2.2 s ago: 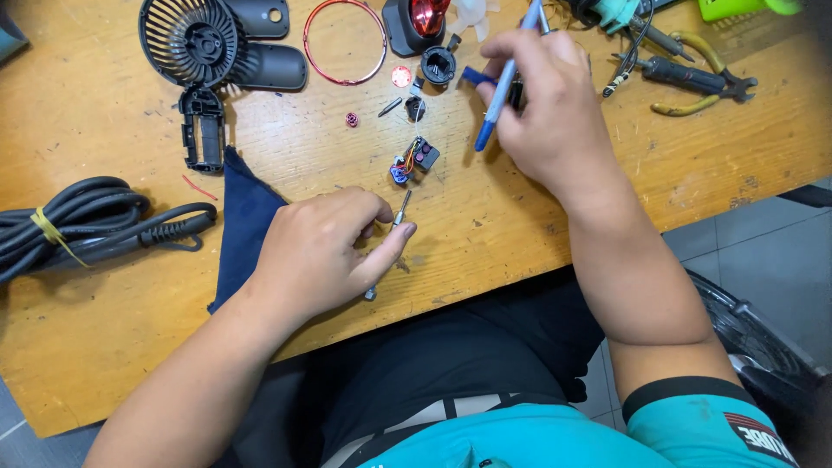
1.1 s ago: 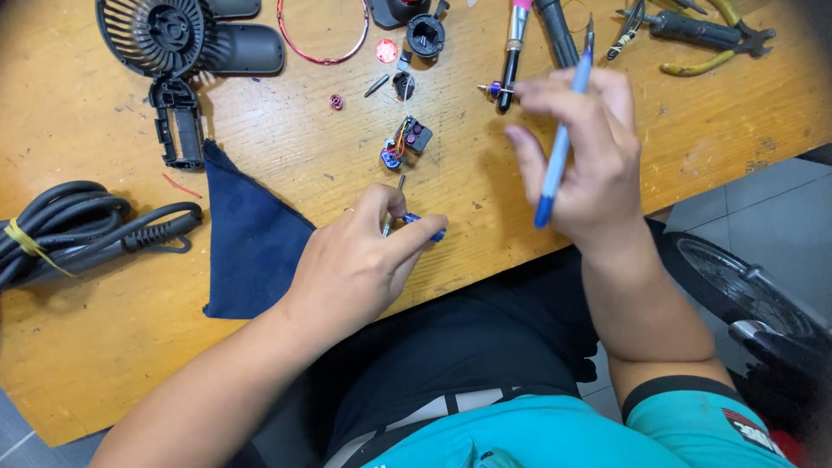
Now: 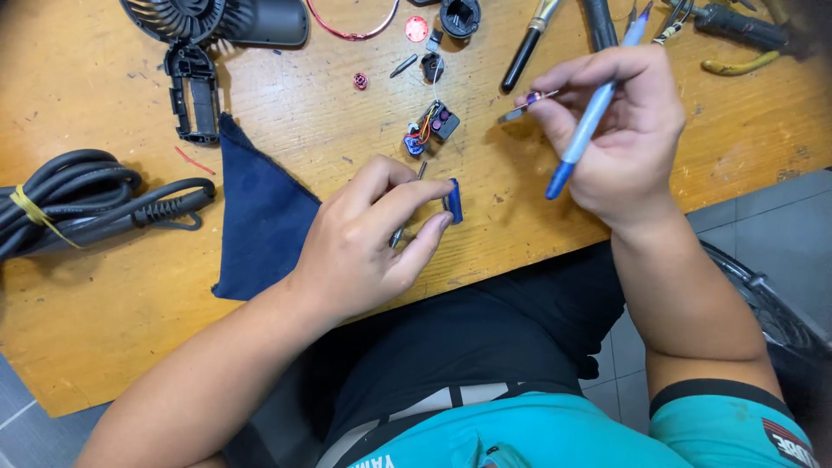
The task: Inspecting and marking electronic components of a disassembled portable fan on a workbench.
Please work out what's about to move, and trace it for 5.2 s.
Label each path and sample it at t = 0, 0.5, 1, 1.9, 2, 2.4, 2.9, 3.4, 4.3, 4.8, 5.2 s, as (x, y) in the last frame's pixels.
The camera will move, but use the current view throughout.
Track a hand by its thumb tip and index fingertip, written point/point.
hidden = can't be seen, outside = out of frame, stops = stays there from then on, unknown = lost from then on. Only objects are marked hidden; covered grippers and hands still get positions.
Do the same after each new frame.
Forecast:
blue marker pen: (593, 114) (608, 134) (656, 117) (493, 169) (479, 162) (598, 110) (521, 155) (539, 135) (565, 187) (576, 183) (571, 191)
small purple motor rotor: (534, 99) (536, 126) (591, 98) (430, 185) (419, 177) (374, 129) (396, 145) (395, 144) (393, 162) (405, 183) (409, 187)
gray rectangular magnet: (511, 116) (503, 148) (525, 102) stops
left hand: (444, 213)/(443, 183) (504, 189)/(482, 133) (519, 142)/(504, 130) (416, 186)/(411, 170) (408, 183)/(404, 176) (347, 137)/(350, 147) (376, 157)/(380, 161) (382, 165)/(389, 168) (377, 172)/(390, 168) (391, 181)/(404, 175) (394, 183)/(407, 177)
right hand: (533, 105)/(578, 80) (540, 132)/(596, 100) (589, 99)/(657, 74) (434, 210)/(451, 175) (424, 208)/(433, 171) (531, 106)/(494, 40) (440, 155)/(468, 112) (484, 131)/(478, 89) (487, 204)/(476, 159) (497, 212)/(482, 169) (482, 223)/(471, 170)

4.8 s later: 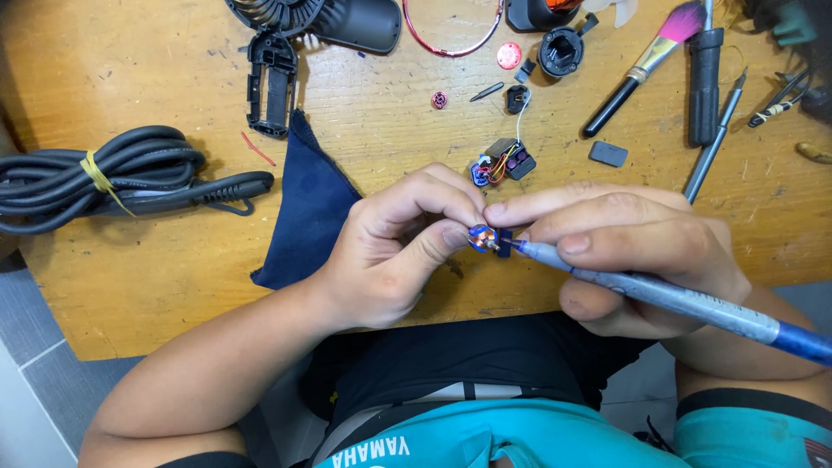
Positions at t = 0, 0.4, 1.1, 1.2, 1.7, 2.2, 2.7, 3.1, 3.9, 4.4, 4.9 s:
blue marker pen: (676, 299) (670, 309) (668, 310) (666, 312) (668, 306) (667, 300) (701, 285) (706, 292) (705, 287) (703, 288) (698, 288)
right hand: (577, 299)/(571, 251) (559, 306)/(562, 253) (555, 307)/(558, 255) (556, 310)/(560, 258) (560, 304)/(564, 251) (566, 302)/(563, 247) (559, 286)/(549, 245) (565, 294)/(553, 248) (564, 291)/(552, 248) (565, 289)/(550, 245) (563, 284)/(549, 244)

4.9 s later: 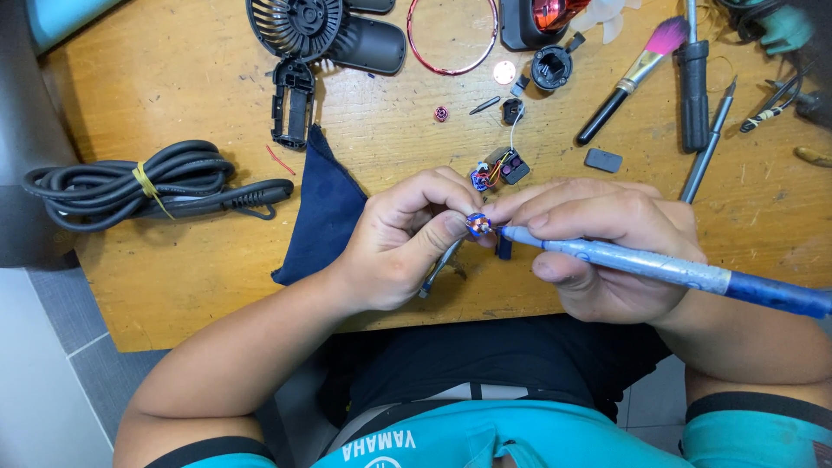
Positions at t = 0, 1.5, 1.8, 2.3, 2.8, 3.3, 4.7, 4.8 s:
blue marker pen: (663, 268) (657, 278) (657, 279) (660, 273) (657, 275) (660, 248) (643, 287) (641, 286)
left hand: (460, 221)/(476, 222) (460, 222)/(474, 218) (460, 223)/(475, 219) (461, 222)/(473, 219) (460, 222)/(474, 220) (455, 219)/(468, 208) stops
right hand: (543, 267)/(533, 233) (540, 275)/(533, 236) (539, 274)/(535, 236) (542, 267)/(537, 231) (544, 269)/(536, 233) (569, 251)/(549, 217) (531, 275)/(533, 236) (532, 274)/(533, 236)

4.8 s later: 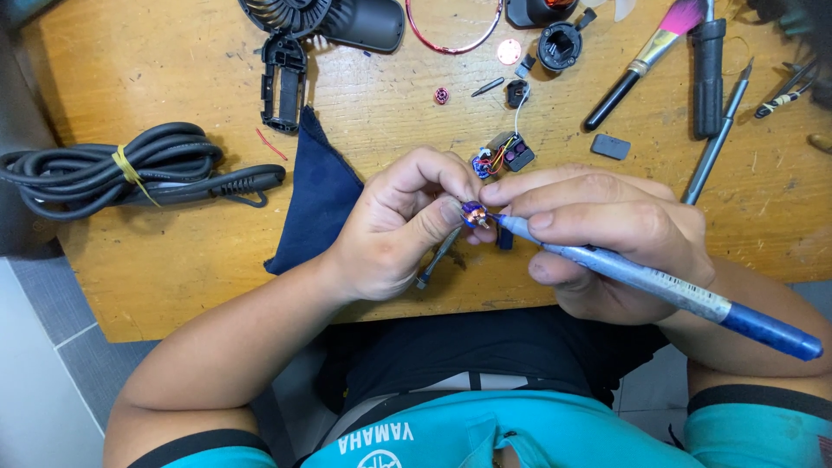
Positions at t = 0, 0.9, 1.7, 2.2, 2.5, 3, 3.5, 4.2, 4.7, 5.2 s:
blue marker pen: (657, 282) (662, 282) (660, 285) (661, 283) (661, 285) (656, 287) (660, 285) (597, 255) (610, 255) (631, 238)
small purple motor rotor: (473, 214) (475, 216) (473, 214) (474, 214) (474, 214) (475, 213) (474, 214) (490, 205) (498, 211) (494, 211)
left hand: (456, 210)/(465, 197) (457, 210)/(467, 200) (458, 209)/(465, 198) (456, 211)/(464, 197) (458, 210)/(465, 196) (458, 210)/(464, 196) (457, 209)/(466, 197) (468, 209)/(475, 197) (480, 217)/(494, 204) (480, 218)/(487, 205)
right hand: (539, 268)/(541, 228) (542, 266)/(542, 226) (539, 270)/(539, 229) (539, 270)/(540, 229) (538, 272)/(538, 230) (535, 272)/(534, 231) (540, 269)/(543, 227) (513, 223)/(559, 223) (516, 227)/(558, 226) (556, 224)/(583, 201)

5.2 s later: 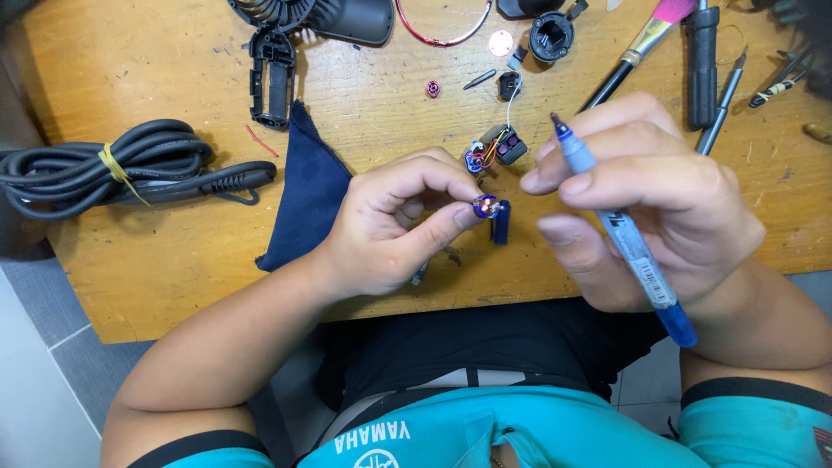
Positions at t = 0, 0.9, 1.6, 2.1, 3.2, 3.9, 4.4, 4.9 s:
blue marker pen: (623, 231) (640, 264) (653, 274) stops
small purple motor rotor: (486, 207) (466, 204) (467, 211) (469, 212) stops
left hand: (473, 213)/(479, 200) (450, 202)/(462, 188) (454, 204)/(465, 192) stops
right hand: (548, 219)/(574, 195) (538, 249)/(535, 220) (540, 259)/(541, 224) (543, 259)/(545, 222) (545, 260)/(545, 228) stops

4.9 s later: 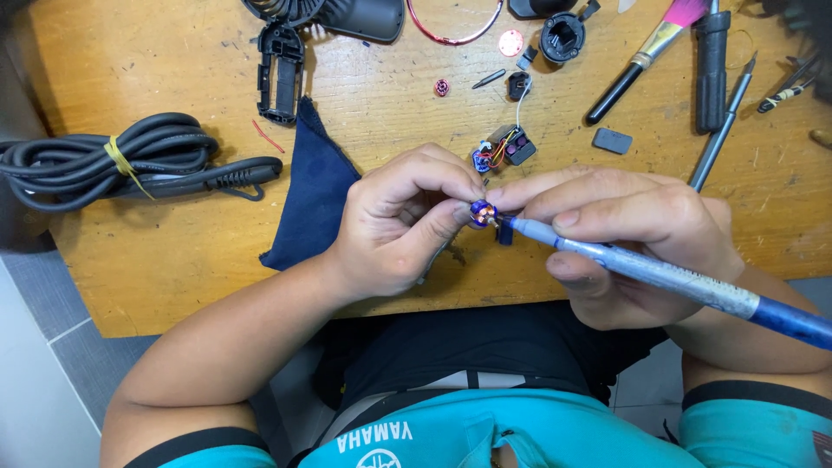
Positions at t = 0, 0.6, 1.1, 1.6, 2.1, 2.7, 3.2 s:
blue marker pen: (668, 274) (668, 274) (668, 275) (670, 275) (627, 222) (609, 194) (617, 199)
small purple motor rotor: (482, 214) (482, 213) (482, 213) (484, 213) (490, 184) (482, 167) (487, 173)
left hand: (467, 208)/(478, 196) (465, 209)/(476, 196) (467, 209)/(477, 195) (466, 209)/(476, 196) (471, 190)/(476, 186) (467, 175)/(467, 164) (466, 181)/(470, 171)
right hand: (555, 264)/(558, 229) (557, 265)/(556, 230) (556, 265)/(554, 231) (559, 264)/(561, 230) (528, 198)/(571, 188) (520, 170)/(550, 152) (523, 174)/(561, 158)

